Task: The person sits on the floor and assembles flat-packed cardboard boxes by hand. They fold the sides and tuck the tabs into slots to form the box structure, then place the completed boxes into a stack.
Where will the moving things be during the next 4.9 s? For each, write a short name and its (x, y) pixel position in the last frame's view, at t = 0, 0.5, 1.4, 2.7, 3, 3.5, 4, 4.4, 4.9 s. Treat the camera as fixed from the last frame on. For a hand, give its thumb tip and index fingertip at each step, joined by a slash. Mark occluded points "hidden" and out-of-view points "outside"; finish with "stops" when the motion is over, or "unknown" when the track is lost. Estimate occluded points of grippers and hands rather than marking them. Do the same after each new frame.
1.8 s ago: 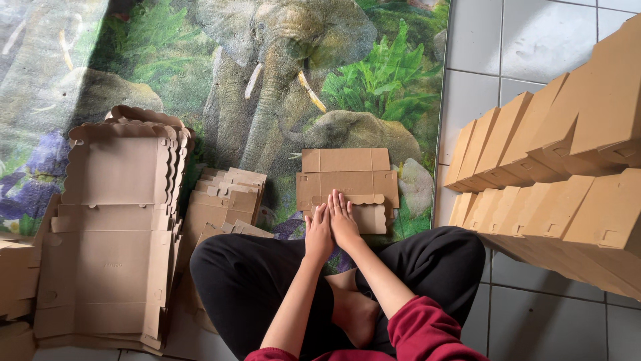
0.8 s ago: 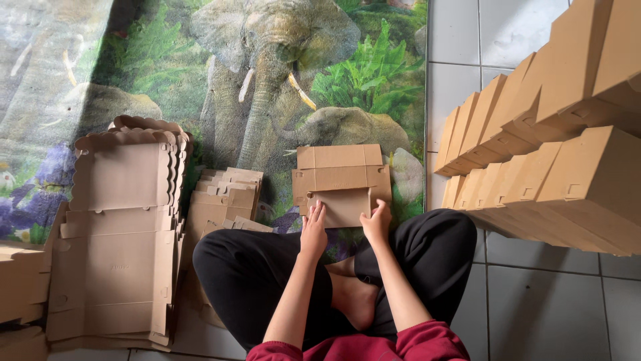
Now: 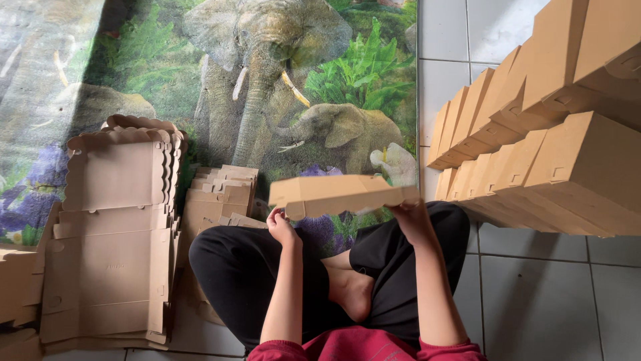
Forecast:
small brown cardboard box with scalloped lid: (340, 195) (339, 153) (335, 153) (327, 150) stops
left hand: (279, 215)/(278, 208) (297, 212)/(296, 208) (305, 209)/(305, 201) (345, 233)/(339, 201) (344, 230)/(340, 199) (344, 228)/(339, 201) (307, 207)/(312, 198) (295, 194)/(289, 181) (334, 205)/(321, 185)
right hand: (381, 197)/(382, 187) (381, 113)/(398, 98) (371, 201)/(378, 187) (352, 214)/(345, 187) (347, 192)/(344, 167) (344, 184)/(342, 164) (350, 220)/(343, 198) (352, 225)/(343, 197) (344, 208)/(338, 186)

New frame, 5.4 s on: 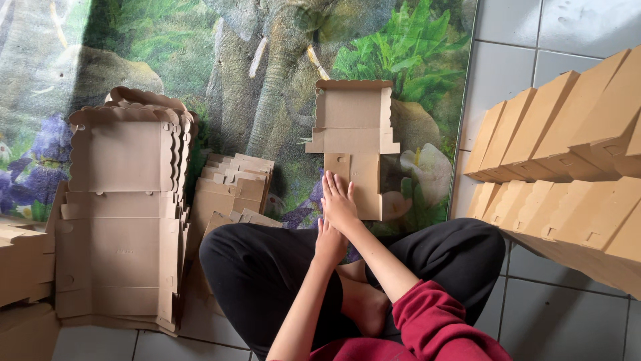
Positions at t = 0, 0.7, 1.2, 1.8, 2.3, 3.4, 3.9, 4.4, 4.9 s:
small brown cardboard box with scalloped lid: (352, 151) (351, 151) (349, 151) (352, 151) (352, 152) (357, 170) (358, 166) (357, 163) (356, 161)
left hand: (350, 237)/(343, 213) (361, 247)/(340, 223) (345, 247)/(338, 216) (338, 248)/(334, 225) (340, 250)/(331, 227) (323, 218)/(320, 212) (360, 218)/(346, 195) (363, 216)/(365, 195) (362, 215)/(364, 191)
right hand: (323, 200)/(323, 178) (309, 193)/(321, 168) (307, 178)/(320, 158) (306, 202)/(319, 174) (310, 222)/(319, 194) (418, 191)/(413, 188) (378, 207)/(370, 193) (376, 196)/(373, 184) (389, 183)/(394, 161)

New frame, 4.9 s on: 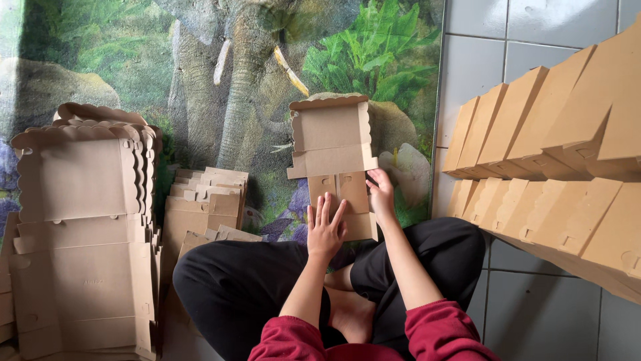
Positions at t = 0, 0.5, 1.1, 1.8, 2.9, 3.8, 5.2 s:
small brown cardboard box with scalloped lid: (335, 168) (332, 166) (332, 167) (333, 165) (336, 168) (338, 178) (338, 186)
left hand: (345, 224)/(345, 201) (344, 223)/(346, 200) (344, 222)/(345, 199) (349, 228)/(341, 214) (346, 229)/(340, 210) (334, 226)/(331, 212) (299, 227)/(299, 225)
right hand: (371, 188)/(374, 166) (359, 189)/(354, 163) (359, 187)/(353, 160) (333, 180)/(319, 156) (322, 186)/(305, 162) (349, 221)/(334, 215) (319, 261)/(324, 252)

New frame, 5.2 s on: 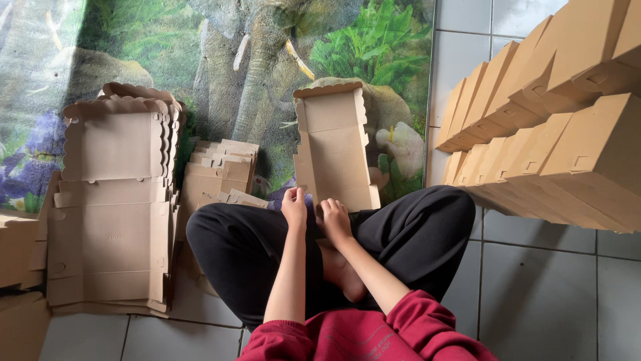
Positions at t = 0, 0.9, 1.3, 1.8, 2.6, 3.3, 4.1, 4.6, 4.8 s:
left hand: (300, 189)/(300, 188) (325, 197)/(324, 197) (328, 196)/(324, 197) (324, 194)/(319, 197) (327, 196)/(324, 198) (322, 193)/(320, 193) (327, 193)/(324, 193) (306, 189)/(312, 187) (306, 189)/(312, 187)
right hand: (317, 219)/(321, 210) (335, 192)/(335, 194) (334, 192)/(335, 194) (328, 200)/(329, 195) (329, 196)/(328, 191) (327, 194)/(326, 186) (330, 193)/(325, 188) (316, 191)/(329, 194) (324, 194)/(329, 195)

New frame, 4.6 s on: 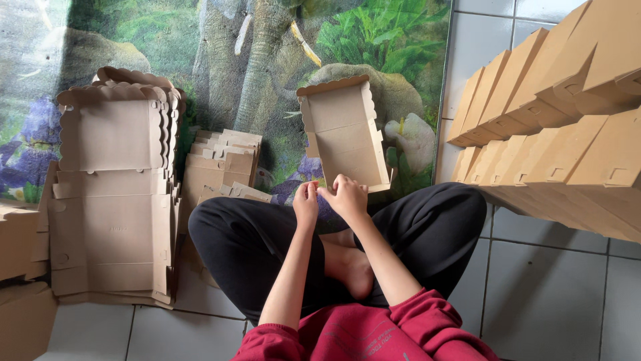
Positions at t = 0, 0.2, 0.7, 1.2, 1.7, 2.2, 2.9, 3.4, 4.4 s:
small brown cardboard box with scalloped lid: (345, 138) (345, 138) (346, 134) (342, 137) (335, 137) (329, 133) (335, 134) stops
left hand: (310, 185)/(317, 183) (310, 184)/(317, 183) (308, 183)/(314, 180) (313, 180)/(315, 176) (346, 207)/(342, 204) (338, 197)/(338, 196) stops
right hand: (321, 189)/(334, 191) (328, 190)/(333, 191) (337, 162)/(348, 170) (375, 174)/(384, 174) (353, 189)/(360, 195) (362, 175)/(364, 181) (348, 189)/(353, 192) stops

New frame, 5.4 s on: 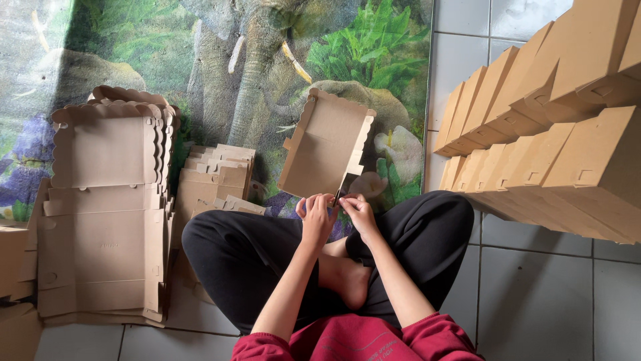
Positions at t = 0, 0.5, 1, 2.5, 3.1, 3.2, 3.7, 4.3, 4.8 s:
small brown cardboard box with scalloped lid: (325, 146) (324, 147) (331, 151) (332, 161) (335, 166) (335, 169) stops
left hand: (337, 208)/(332, 199) (334, 206)/(331, 195) (340, 217)/(340, 196) (305, 185)/(306, 184) stops
right hand: (339, 199)/(338, 201) (336, 199)/(337, 204) (346, 203)/(348, 211) (293, 157)/(302, 146) (313, 171)/(313, 166) (312, 176)/(313, 171) (311, 179)/(315, 175) (314, 174)/(315, 175) (309, 179)/(312, 178)

